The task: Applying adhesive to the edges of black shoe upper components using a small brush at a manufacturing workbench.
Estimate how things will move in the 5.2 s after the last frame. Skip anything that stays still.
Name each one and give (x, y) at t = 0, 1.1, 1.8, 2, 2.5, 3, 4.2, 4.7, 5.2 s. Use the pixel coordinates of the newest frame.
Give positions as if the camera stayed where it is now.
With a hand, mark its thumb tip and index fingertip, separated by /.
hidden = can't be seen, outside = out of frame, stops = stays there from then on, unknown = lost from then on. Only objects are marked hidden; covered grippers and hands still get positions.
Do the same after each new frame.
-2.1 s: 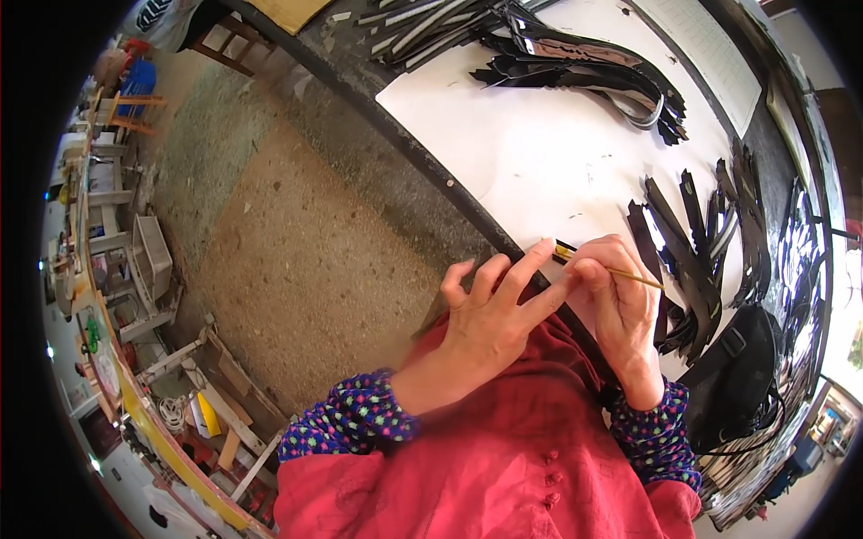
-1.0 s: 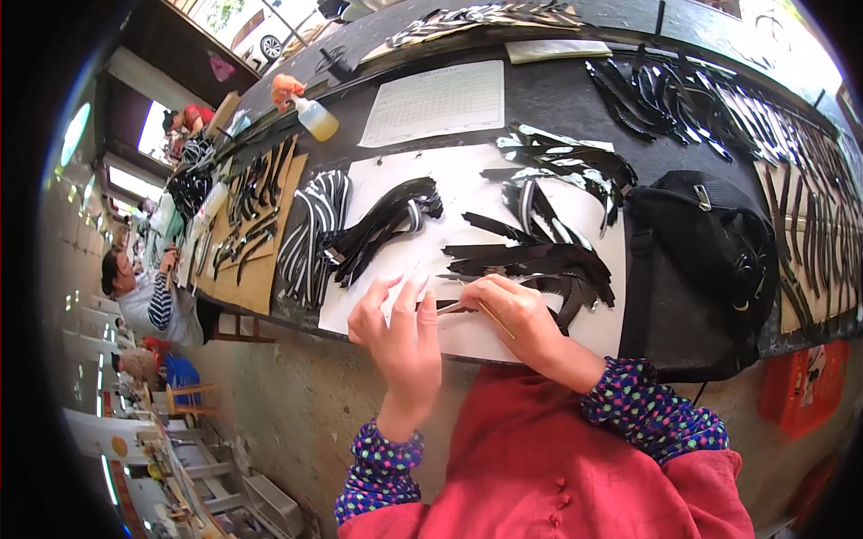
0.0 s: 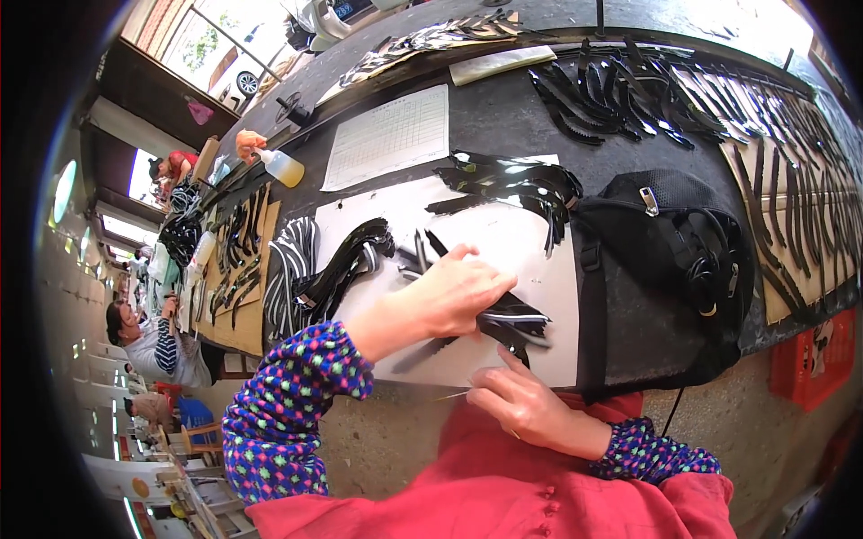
thin brass-colored applicator stick: (510, 426) (530, 343) (526, 341) (529, 342) (551, 316) (558, 344) (402, 256) (559, 277) (514, 313)
narrow template with yellow tape: (458, 395) (480, 310) (485, 314) (486, 314) (500, 296) (507, 324) (357, 260) (509, 263) (479, 282)
loose bunch of black shoe strips: (488, 307) (530, 185) (521, 146) (515, 149) (491, 137) stops
stack of curved black shoe strips: (351, 256) (351, 256) (351, 256) (351, 256) (351, 256) (359, 251) (177, 276) (483, 304) (467, 305)
left hand: (470, 332)/(500, 288) (504, 211)/(535, 162) (501, 163)/(515, 124) (497, 166)/(526, 119) (369, 227)/(359, 204) (370, 257)/(351, 231) (203, 224)/(223, 214) (502, 329)/(509, 295) (452, 311)/(413, 264)
right hand: (489, 402)/(475, 395) (520, 323)/(503, 317) (516, 329)/(502, 318) (516, 326)/(503, 317) (529, 308)/(522, 302) (532, 331)/(528, 329) (391, 251)/(379, 253) (535, 272)/(530, 269) (512, 300)/(492, 290)

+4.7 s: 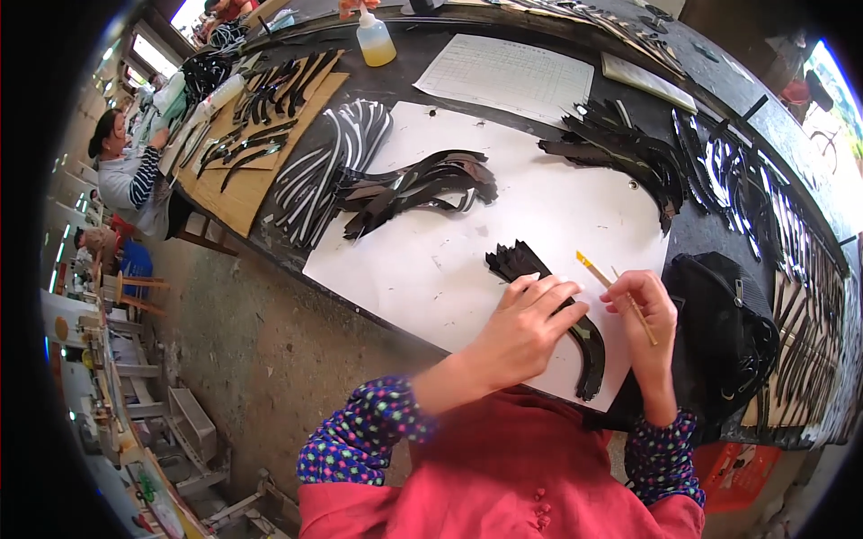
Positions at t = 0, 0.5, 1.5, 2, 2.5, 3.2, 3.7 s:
thin brass-colored applicator stick: (636, 310) (583, 323) (571, 268) (594, 295) (614, 310) (598, 317) (598, 316)
narrow template with yellow tape: (596, 272) (559, 275) (548, 261) (572, 248) (589, 261) (572, 268) (574, 270)
stack of curved black shoe strips: (556, 299) (545, 294) (531, 304) stops
single curved black shoe strip: hidden hidden (531, 294) (540, 303) (559, 290) (553, 277) (553, 277)
left hand: (557, 331)/(585, 303) (520, 291)/(506, 222) (495, 302)/(490, 254) (488, 302)/(497, 261) (521, 257)/(519, 247) (530, 257)/(525, 222) (510, 257)/(520, 223)
right hand: (615, 293)/(615, 289) (581, 308)/(574, 291) (568, 292)/(562, 275) (593, 284)/(586, 264) (605, 298)/(601, 280) (592, 302)/(587, 284) (592, 298)/(589, 283)

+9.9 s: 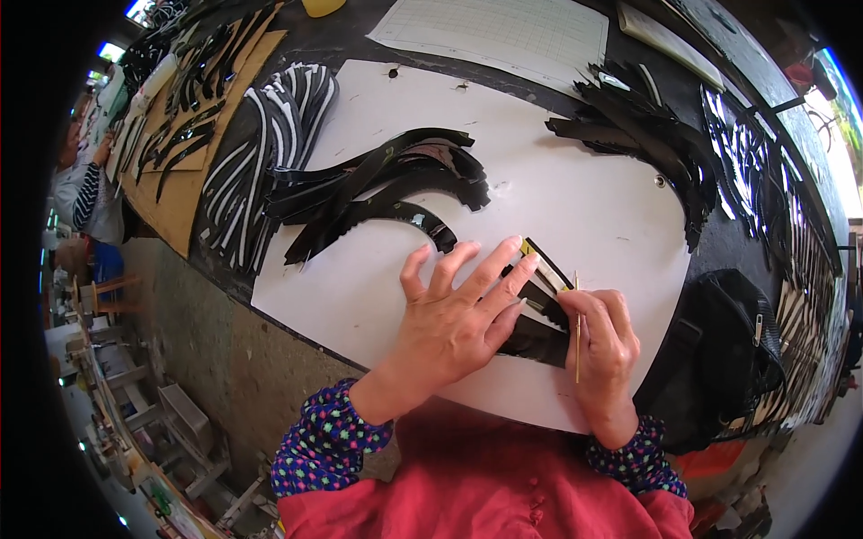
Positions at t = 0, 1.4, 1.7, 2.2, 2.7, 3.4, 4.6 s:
thin brass-colored applicator stick: (578, 330) (571, 332) (576, 330) (606, 264) (592, 265) (608, 283) (564, 319)
narrow template with yellow tape: (546, 271) (542, 275) (543, 273) (544, 267) (545, 264) (558, 279) (528, 280)
single curved black shoe strip: (546, 303) (546, 303) (546, 303) (546, 303) (546, 303) (546, 303) (526, 294)
left hand: (507, 304)/(531, 260) (500, 305)/(521, 263) (501, 303)/(522, 262) (509, 304)/(530, 262) (511, 306)/(532, 262) (511, 301)/(532, 258) (490, 323)/(502, 298)
right hand: (575, 312)/(566, 293) (570, 320)/(564, 294) (570, 317)/(566, 294) (560, 255)/(552, 260) (552, 250)/(548, 257) (569, 267)/(566, 260) (550, 303)/(540, 290)

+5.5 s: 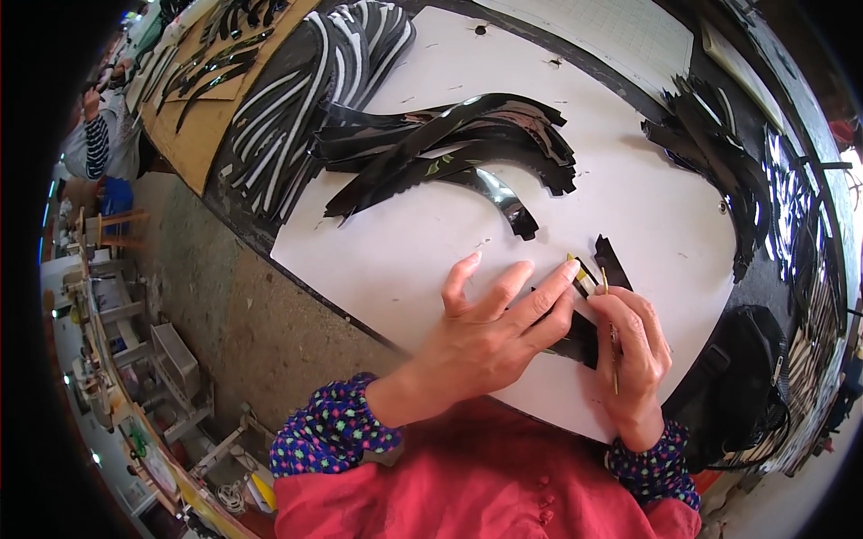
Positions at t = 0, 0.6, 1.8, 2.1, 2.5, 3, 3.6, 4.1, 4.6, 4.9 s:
thin brass-colored applicator stick: (612, 333) (624, 352) (645, 293) (642, 293) (640, 291) (620, 324) (609, 343) (604, 349) (601, 350) (596, 351)
narrow template with yellow tape: (585, 279) (590, 288) (589, 278) (589, 275) (591, 275) (590, 277) (559, 313) (550, 321) stops
single curved black shoe strip: (589, 276) (589, 276) (589, 276) (589, 276) (589, 276) (595, 300) (588, 294) stops
left hand: (537, 317)/(557, 297) (536, 313)/(558, 294) (540, 312)/(581, 288) (542, 316)/(581, 288) (545, 316)/(581, 290) (551, 306)/(580, 276) (521, 356)/(531, 332) (504, 360)/(529, 333) (511, 359)/(531, 335) (511, 359)/(531, 336)
right hand: (603, 317)/(598, 296) (614, 333)/(613, 316) (604, 275)/(591, 275) (604, 274)/(593, 276) (607, 274)/(597, 279) (610, 303)/(608, 290) (586, 325)/(583, 316) (581, 330)/(575, 325) stops

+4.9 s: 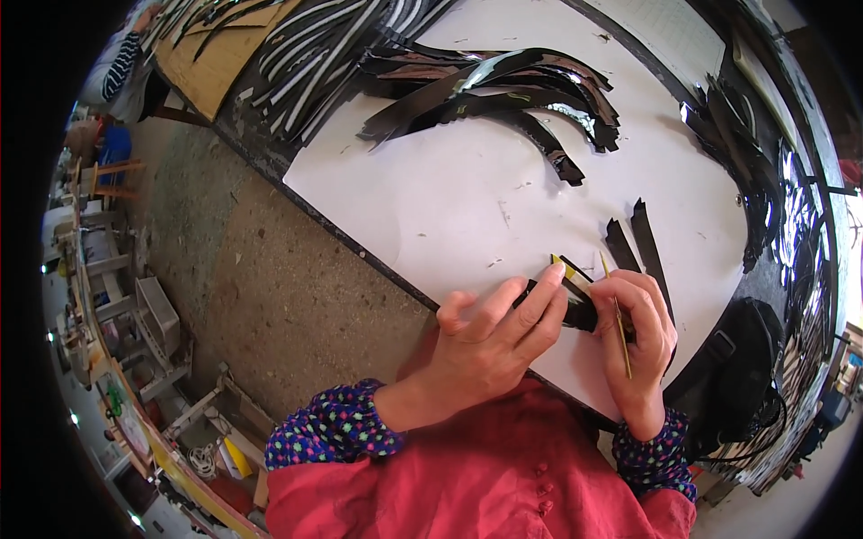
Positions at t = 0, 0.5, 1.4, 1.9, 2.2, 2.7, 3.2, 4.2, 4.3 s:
thin brass-colored applicator stick: (618, 317) (615, 324) (633, 340) (626, 338) (649, 339) (633, 293) (633, 291) (657, 275) (656, 276)
narrow template with yellow tape: (576, 278) (576, 279) (581, 285) (577, 281) (579, 282) (577, 274) (577, 274) (635, 223) (636, 223)
stack of curved black shoe strips: (578, 314) (578, 314) (578, 314) (578, 314) (578, 314) (578, 314) (578, 314) (603, 325) (602, 324)
single curved black shoe strip: (580, 272) (580, 272) (580, 272) (580, 272) (580, 272) (580, 272) (580, 272) (637, 237) (638, 237)
right hand: (600, 296)/(599, 285) (601, 300)/(596, 289) (613, 314)/(615, 301) (618, 320)/(617, 300) (613, 318)/(614, 298) (594, 272)/(582, 280) (591, 273)/(584, 280) (649, 255)/(656, 243) (648, 255)/(654, 244)

